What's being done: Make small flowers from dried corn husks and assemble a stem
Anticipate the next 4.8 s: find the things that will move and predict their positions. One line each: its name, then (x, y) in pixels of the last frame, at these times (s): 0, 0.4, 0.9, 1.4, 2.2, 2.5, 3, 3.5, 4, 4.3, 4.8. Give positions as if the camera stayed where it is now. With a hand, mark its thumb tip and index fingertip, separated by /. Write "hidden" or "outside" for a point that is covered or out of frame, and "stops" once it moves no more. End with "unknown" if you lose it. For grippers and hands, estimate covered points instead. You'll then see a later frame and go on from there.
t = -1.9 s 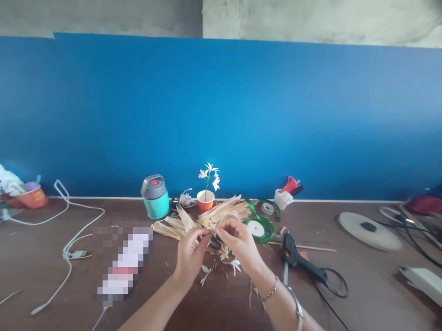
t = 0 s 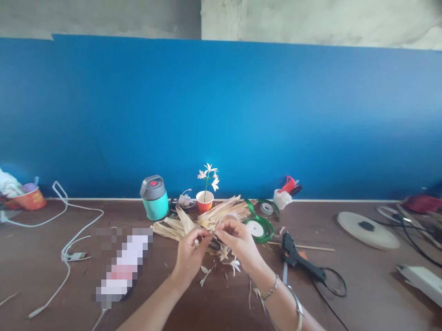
left hand: (209, 235)/(210, 239) (209, 236)/(210, 240) (210, 235)/(211, 230) (211, 237)/(212, 233) (207, 235)/(209, 236) (206, 238)/(210, 239) (203, 241)/(208, 240) (202, 238)/(206, 240) (205, 235)/(209, 234) (206, 236)/(210, 237) (206, 237)/(207, 230)
right hand: (216, 230)/(218, 233) (216, 231)/(218, 233) (217, 228)/(219, 232) (218, 227)/(220, 232) (215, 231)/(217, 231) (216, 234)/(219, 232) (213, 244)/(214, 236) (208, 247)/(211, 240) (215, 228)/(217, 235) (213, 231)/(217, 240) (214, 230)/(219, 240)

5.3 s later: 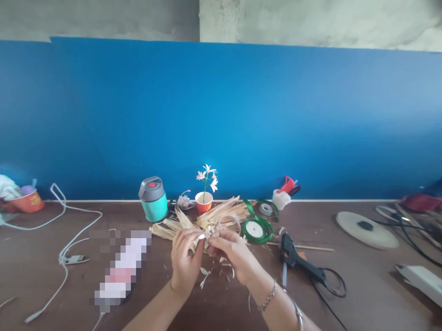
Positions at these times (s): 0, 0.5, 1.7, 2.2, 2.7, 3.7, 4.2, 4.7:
left hand: (201, 237)/(204, 238) (203, 239)/(205, 241) (204, 238)/(206, 242) (204, 238)/(206, 242) (209, 240)/(211, 245) (209, 239)/(210, 243) (215, 240)/(213, 239) (216, 242)/(213, 247)
right hand: (209, 239)/(212, 247) (212, 233)/(213, 237) (210, 240)/(214, 248) (211, 245)/(216, 248) (215, 232)/(215, 237) (216, 244)/(215, 240) (220, 239)/(216, 237) (220, 240)/(215, 238)

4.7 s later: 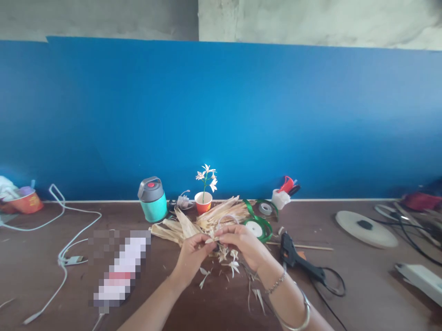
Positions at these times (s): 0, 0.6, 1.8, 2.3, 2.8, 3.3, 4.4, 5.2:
small corn husk flower: (211, 238) (211, 240) (213, 232) (215, 238) (215, 235) (205, 232) stops
black hot glue gun: (293, 257) (293, 257) (293, 257) (295, 260) (292, 243) (229, 236) (226, 239) (226, 240)
left hand: (216, 242)/(213, 247) (216, 246)/(212, 252) (216, 240)/(214, 241) (218, 241)/(217, 245) (219, 241)/(217, 247) (209, 231)/(205, 243) stops
right hand: (219, 240)/(215, 238) (219, 242)/(216, 234) (219, 232)/(221, 227) (287, 243)/(279, 241) (297, 252)/(292, 242) (227, 243)/(229, 246) (229, 246)/(230, 250) (230, 246)/(232, 250)

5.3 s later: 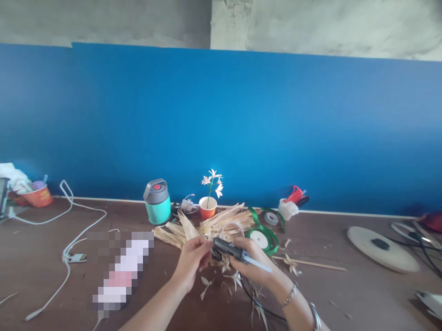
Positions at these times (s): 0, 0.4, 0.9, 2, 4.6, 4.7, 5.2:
black hot glue gun: (231, 251) (231, 251) (231, 251) (232, 251) (308, 261) (312, 264) (312, 264)
corn husk petal: (205, 281) (205, 281) (205, 281) (205, 281) (205, 281) (205, 281) (214, 261)
right hand: (234, 257)/(236, 261) (233, 257)/(236, 262) (235, 258)/(236, 262) (235, 258)/(234, 261) (302, 254)/(297, 253) (265, 247)/(258, 248) (208, 285)/(204, 279)

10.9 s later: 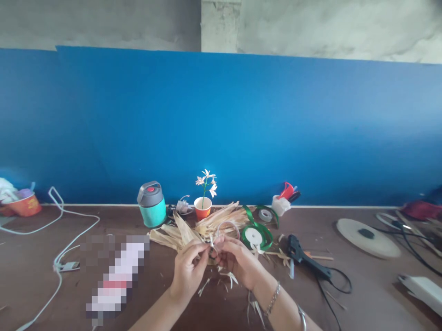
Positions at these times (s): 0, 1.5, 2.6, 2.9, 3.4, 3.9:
right hand: (217, 246)/(215, 244) (217, 254)/(217, 255) (213, 253)/(214, 258) (215, 256)/(217, 257) stops

